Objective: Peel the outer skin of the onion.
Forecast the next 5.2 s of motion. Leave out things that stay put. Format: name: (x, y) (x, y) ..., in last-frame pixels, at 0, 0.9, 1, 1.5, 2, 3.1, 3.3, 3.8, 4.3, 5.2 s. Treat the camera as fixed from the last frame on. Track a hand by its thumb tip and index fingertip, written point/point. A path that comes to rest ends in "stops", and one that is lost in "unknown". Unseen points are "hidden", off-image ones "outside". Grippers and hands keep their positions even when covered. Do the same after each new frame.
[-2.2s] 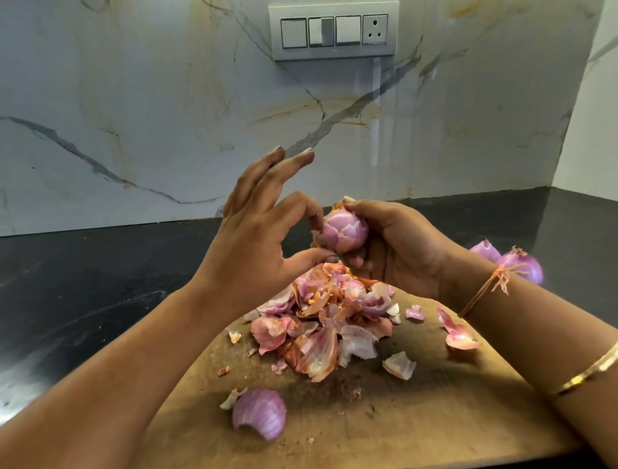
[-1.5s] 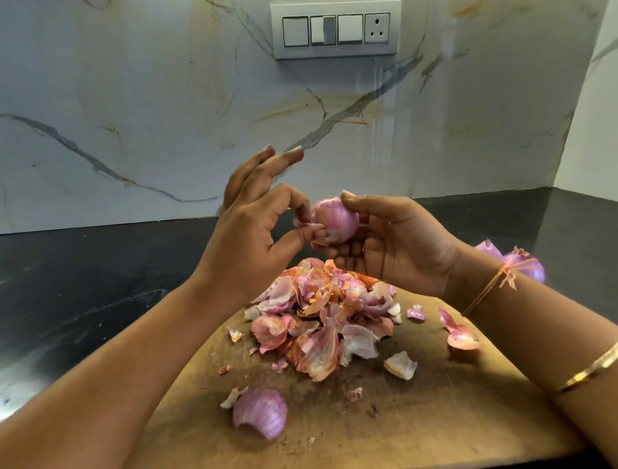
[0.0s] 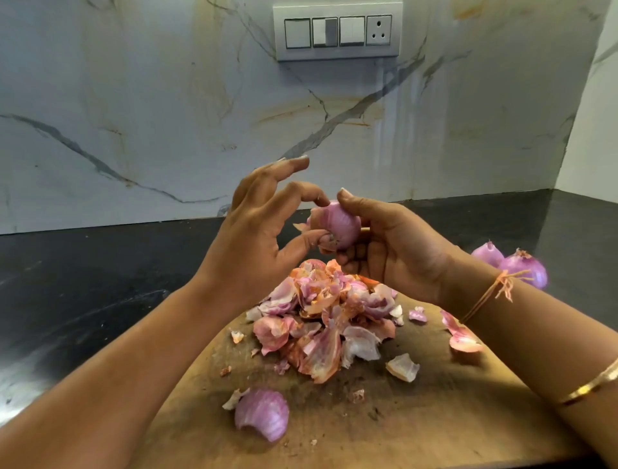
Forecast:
small red onion: (336, 225) (338, 228) (341, 223) (348, 218) (329, 224) (328, 227) (326, 229) (336, 218) (330, 223) (342, 228)
left hand: (328, 232)/(323, 197) (324, 232)/(316, 224) (326, 237)/(316, 233) (311, 255)/(314, 249) (325, 230)/(329, 234) (291, 217)/(305, 230) (284, 220)/(287, 233) (317, 228)/(322, 208) (315, 227)/(318, 217) (299, 222)/(300, 226)
right hand: (338, 193)/(314, 225) (337, 194)/(315, 227) (343, 192)/(320, 228) (352, 206)/(336, 211) (321, 235)/(318, 205) (337, 239)/(309, 209) (334, 237)/(310, 208) (336, 228)/(327, 199) (322, 237)/(327, 204) (332, 228)/(318, 219)

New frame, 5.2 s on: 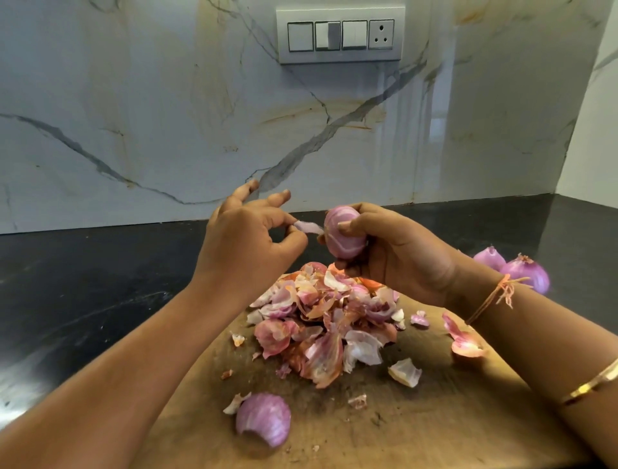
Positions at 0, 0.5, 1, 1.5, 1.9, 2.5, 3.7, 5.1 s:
small red onion: (345, 231) (333, 233) (332, 235) (329, 239) (328, 231) (339, 240) (333, 240) (330, 239)
left hand: (301, 225)/(302, 228) (326, 234)/(325, 238) (316, 238)/(317, 248) (308, 237)/(297, 263) (295, 227)/(286, 262) (328, 239)/(326, 243) (306, 229)/(306, 244) (313, 221)/(309, 226)
right hand: (335, 232)/(320, 222) (322, 260)/(313, 212) (314, 260)/(311, 204) (312, 261)/(309, 207) (317, 260)/(311, 209) (314, 268)/(320, 220) (312, 268)/(315, 217) (319, 261)/(314, 202)

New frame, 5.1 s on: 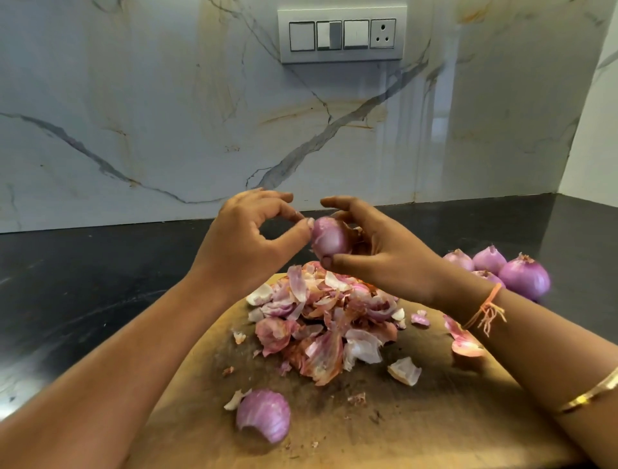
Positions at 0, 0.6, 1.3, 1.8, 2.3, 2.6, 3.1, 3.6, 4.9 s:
small red onion: (330, 238) (327, 245) (323, 243) (328, 235) (327, 248) (331, 244) (332, 246) (332, 250) (339, 243)
left hand: (313, 220)/(309, 226) (317, 241)/(306, 260) (299, 225)/(294, 254) (299, 246)/(290, 273) (307, 232)/(306, 238) (313, 238)/(314, 240) (312, 246)/(316, 249) (314, 243)/(313, 260) (322, 231)/(328, 221)
right hand: (319, 260)/(315, 202) (310, 263)/(307, 214) (312, 269)/(303, 217) (310, 261)/(312, 212) (312, 274)/(301, 215) (317, 271)/(308, 222) (323, 272)/(308, 225) (321, 276)/(306, 227) (322, 263)/(310, 224)

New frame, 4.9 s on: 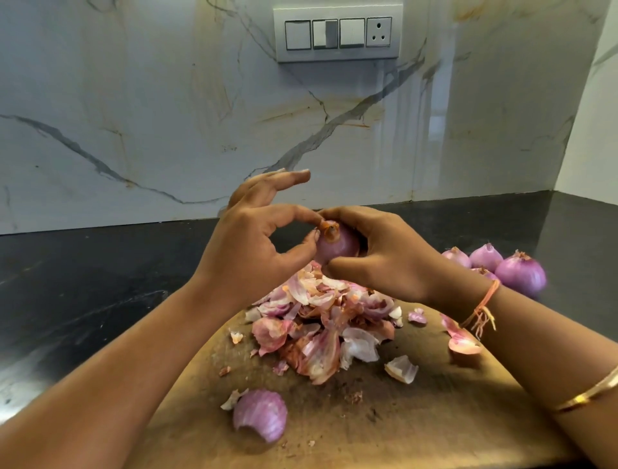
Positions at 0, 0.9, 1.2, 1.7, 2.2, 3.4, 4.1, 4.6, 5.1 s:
small red onion: (336, 242) (323, 237) (325, 236) (324, 241) (321, 234) (325, 220) (333, 229) (327, 234) (326, 226)
left hand: (318, 230)/(324, 219) (265, 200)/(267, 206) (298, 214)/(300, 214) (305, 220)/(311, 220) (272, 209)/(274, 210) (278, 202)/(288, 209) (310, 225)/(315, 243) (306, 234)/(304, 251) (299, 219)/(307, 240)
right hand: (318, 262)/(307, 223) (306, 261)/(303, 205) (308, 259)/(305, 204) (305, 265)/(305, 218) (306, 266)/(316, 213) (326, 251)/(315, 194) (328, 242)/(312, 204) (318, 261)/(302, 218) (324, 249)/(305, 202)

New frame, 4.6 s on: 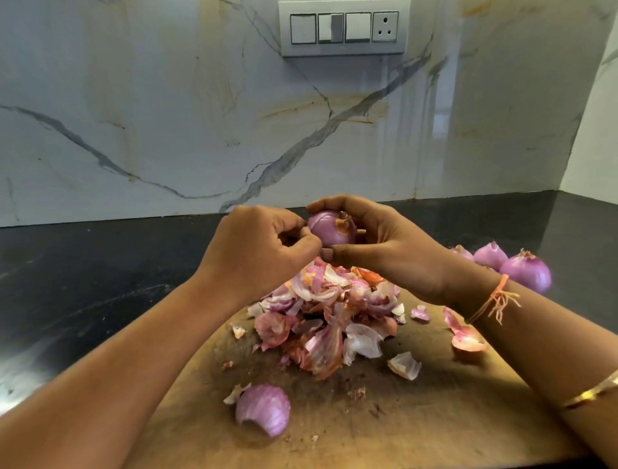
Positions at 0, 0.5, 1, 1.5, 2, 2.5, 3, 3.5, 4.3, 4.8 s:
pale pink piece of onion skin: hidden hidden hidden hidden hidden hidden hidden hidden (295, 213) (291, 229)
left hand: (310, 229)/(308, 246) (304, 214)/(311, 235) (305, 226)/(296, 248) (309, 227)/(318, 231) (303, 224)/(305, 243) (292, 230)/(288, 261) (305, 235)/(306, 246) (312, 236)/(314, 236) (289, 214)/(304, 218) (282, 221)/(277, 255)
right hand: (322, 257)/(306, 213) (328, 245)/(310, 197) (331, 238)/(322, 198) (316, 256)/(315, 212) (314, 258)/(312, 216) (321, 264)/(313, 210) (325, 259)/(314, 209) (317, 264)/(308, 213) (324, 253)/(313, 203) (317, 244)/(330, 205)

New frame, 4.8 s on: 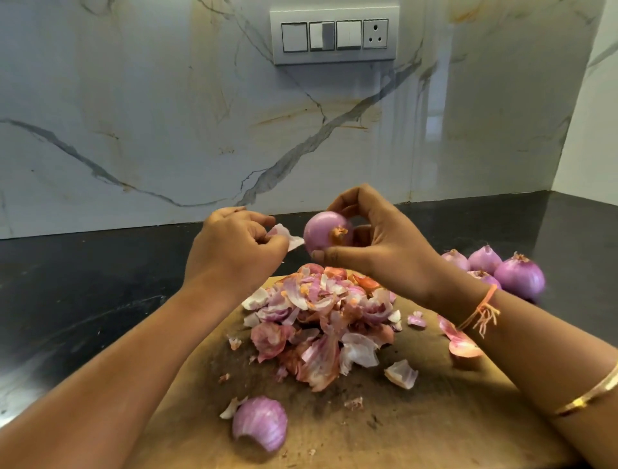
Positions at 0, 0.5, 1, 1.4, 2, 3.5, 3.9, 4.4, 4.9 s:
small red onion: (328, 234) (351, 222) (337, 234) (336, 233) (333, 237) (352, 236) (344, 240) (332, 228) (342, 235)
pale pink piece of onion skin: (286, 238) (309, 290) stops
left hand: (276, 230)/(273, 264) (313, 266)/(288, 282) (304, 227)/(313, 219) (325, 227)/(329, 211) (319, 226)/(326, 216) (305, 221)/(317, 222) (337, 231)/(329, 227) (308, 217)/(314, 214) (318, 226)/(328, 216)
right hand: (312, 254)/(324, 214) (356, 197)/(324, 228) (328, 247)/(323, 217) (310, 251)/(322, 219) (303, 251)/(322, 229) (356, 217)/(334, 234) (345, 224)/(331, 236) (325, 217)/(315, 222) (347, 220)/(323, 232)

